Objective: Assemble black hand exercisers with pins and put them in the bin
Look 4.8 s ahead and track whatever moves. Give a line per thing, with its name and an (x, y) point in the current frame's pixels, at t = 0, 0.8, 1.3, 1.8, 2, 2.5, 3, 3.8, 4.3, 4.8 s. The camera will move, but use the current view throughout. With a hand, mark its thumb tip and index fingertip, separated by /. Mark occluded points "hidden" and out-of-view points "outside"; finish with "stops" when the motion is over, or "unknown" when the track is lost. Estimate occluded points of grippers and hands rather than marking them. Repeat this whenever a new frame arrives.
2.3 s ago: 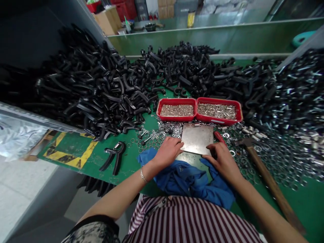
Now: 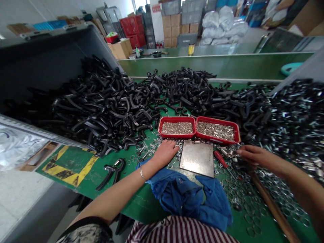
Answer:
short black exerciser handle: hidden hidden hidden hidden (146, 124) (191, 154) (193, 162) (190, 152) (158, 144) (194, 156)
silver coil spring: (241, 152) (199, 156) (198, 159) (209, 153) (211, 156) (207, 153) (208, 152) (198, 145) (155, 135) (192, 145)
left hand: (176, 150)/(175, 150) (198, 155)/(198, 154) (200, 162)/(200, 160) (147, 126)/(146, 127) (149, 127)/(149, 123) (193, 158)/(193, 148) (201, 160)/(197, 151) (199, 152)/(197, 152) (161, 136)/(162, 139) (199, 148)/(199, 148)
right hand: (235, 152)/(239, 158) (201, 154)/(202, 155) (200, 154)/(200, 159) (208, 156)/(207, 152) (210, 157)/(209, 155) (206, 152)/(207, 150) (207, 154)/(207, 151) (199, 142)/(197, 144) (174, 158)/(174, 160) (203, 153)/(199, 155)

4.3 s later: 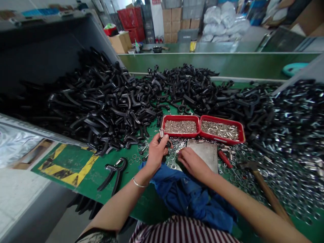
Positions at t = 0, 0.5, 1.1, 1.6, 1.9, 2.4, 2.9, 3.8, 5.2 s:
short black exerciser handle: (165, 144) (200, 156) (201, 164) (205, 161) (199, 161) (201, 160) (200, 161) (196, 150) (198, 171)
silver coil spring: (161, 134) (200, 145) (201, 153) (204, 143) (196, 142) (197, 141) (200, 140) (199, 144) (199, 156)
adjustment screw with black knob: hidden hidden hidden hidden (283, 141) (215, 154) (215, 158) (206, 152) (204, 166)
left hand: (168, 135)/(168, 138) (207, 148)/(206, 148) (207, 156)/(205, 158) (213, 146)/(211, 150) (205, 143)/(202, 147) (205, 143)/(206, 147) (208, 145)/(208, 146) (206, 147)/(203, 150) (205, 157)/(204, 158)
right hand: (180, 158)/(180, 160) (212, 153)/(206, 156) (211, 163)/(205, 165) (276, 145)/(279, 144) (279, 147)/(281, 147) (217, 158)/(218, 153) (217, 163)/(213, 159) (208, 151)/(206, 169) (206, 162)/(202, 177)

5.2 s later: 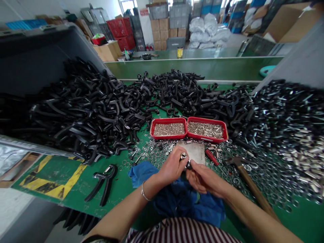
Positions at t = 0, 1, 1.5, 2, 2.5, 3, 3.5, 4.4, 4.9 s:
wooden-handled claw hammer: (252, 186) (252, 186) (253, 183) (258, 183) (239, 173) (226, 169) (215, 163) (210, 170) (210, 170)
short black exerciser handle: (184, 170) (195, 165) (184, 155) (184, 155) (188, 156) (188, 160) (187, 156) (194, 162) (192, 183)
black exerciser handle: hidden hidden hidden hidden hidden hidden hidden (140, 113) (135, 120)
silver coil spring: (183, 156) (198, 151) (196, 153) (196, 153) (196, 152) (195, 153) (194, 154) (206, 160) (198, 165)
left hand: (188, 156)/(188, 158) (198, 155)/(194, 156) (197, 127)/(198, 129) (199, 126)/(201, 127) (189, 148)/(187, 150) (196, 158)/(192, 147) (193, 165)/(189, 146) (141, 116)/(142, 119) (134, 125)/(131, 120)
right hand: (190, 161)/(187, 176) (199, 163)/(201, 171) (252, 184)/(251, 180) (245, 172)/(247, 176) (230, 173)/(228, 165) (220, 169)/(217, 164) (214, 162)/(212, 161) (203, 163)/(200, 156) (196, 165)/(190, 169)

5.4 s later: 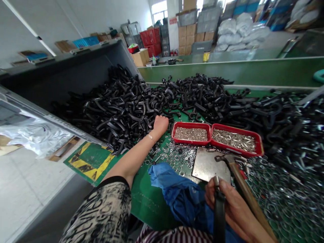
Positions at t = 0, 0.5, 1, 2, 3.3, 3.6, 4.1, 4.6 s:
short black exerciser handle: (219, 211) (235, 215) (234, 195) (245, 180) (242, 184) (226, 185) (211, 174) (211, 174)
hooked black exerciser handle: hidden (165, 111) (195, 154) (231, 159) (231, 172) (219, 172) (206, 162) (205, 161)
silver coil spring: (217, 181) (226, 186) (232, 171) (243, 157) hidden hidden (221, 162) (221, 162)
left hand: (166, 122)/(167, 122) (167, 114)/(165, 108) (190, 160)/(195, 148) (238, 149)/(240, 150) (247, 181)/(227, 162) (231, 187)/(217, 166) (222, 169)/(218, 156) (236, 136)/(233, 137)
right hand: (219, 180)/(209, 189) (230, 182)/(223, 190) (234, 168)/(226, 173) (253, 157)/(251, 164) (237, 166)/(228, 163) (223, 170)/(218, 167) (233, 136)/(235, 137) (230, 137)/(231, 133)

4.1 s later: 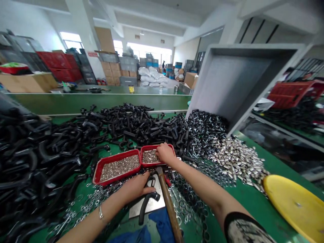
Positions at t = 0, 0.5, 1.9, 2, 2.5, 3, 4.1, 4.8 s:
wooden-handled claw hammer: (169, 202) (169, 202) (169, 202) (169, 202) (169, 202) (159, 208) (164, 201) (191, 197)
short black exerciser handle: (145, 203) (145, 203) (145, 203) (145, 203) (145, 203) (145, 200) (148, 197) (146, 205)
hooked black exerciser handle: (142, 189) (141, 189) (141, 189) (141, 189) (146, 184) (149, 181) (145, 185) (155, 193)
silver coil spring: (153, 182) (153, 182) hidden hidden hidden hidden hidden (140, 186)
left hand: (154, 189)/(150, 177) (155, 154)/(155, 154) (136, 183)/(139, 183) (134, 184)/(138, 182) (144, 184)/(144, 184) (145, 185)/(145, 186) (147, 199)/(142, 178) (141, 193)/(138, 186)
right hand: (156, 152)/(158, 152) (155, 154)/(155, 151) (153, 173)/(155, 174) (153, 173)/(155, 174) (152, 175)/(155, 176) (162, 195)/(166, 177) (172, 195)/(167, 176) (184, 179)/(183, 172)

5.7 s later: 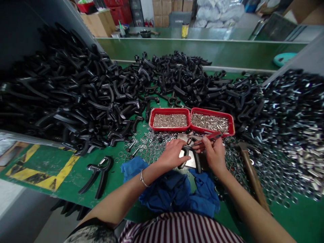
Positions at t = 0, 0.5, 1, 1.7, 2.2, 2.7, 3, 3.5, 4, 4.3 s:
wooden-handled claw hammer: (252, 175) (252, 175) (252, 175) (252, 175) (252, 175) (252, 175) (252, 175) (252, 175) (252, 175) (261, 183)
red-handled screwdriver: (209, 138) (199, 137) (211, 139) (211, 137) (224, 161) stops
left hand: (190, 158)/(188, 146) (191, 158)/(188, 146) (190, 158)/(188, 146) (190, 157)/(188, 145) (169, 123)/(171, 122) (162, 117)/(163, 118) (163, 117)/(162, 117) (173, 123)/(172, 122) (192, 148)/(189, 147) (190, 148)/(188, 147)
right hand: (204, 136)/(204, 134) (191, 138)/(196, 137) (206, 139)/(208, 139) (203, 137)/(203, 139) (210, 138)/(209, 137) (178, 121)/(178, 122) (176, 117)/(176, 118) (194, 149)/(193, 151) (194, 152)/(190, 151) (235, 157)/(231, 153)

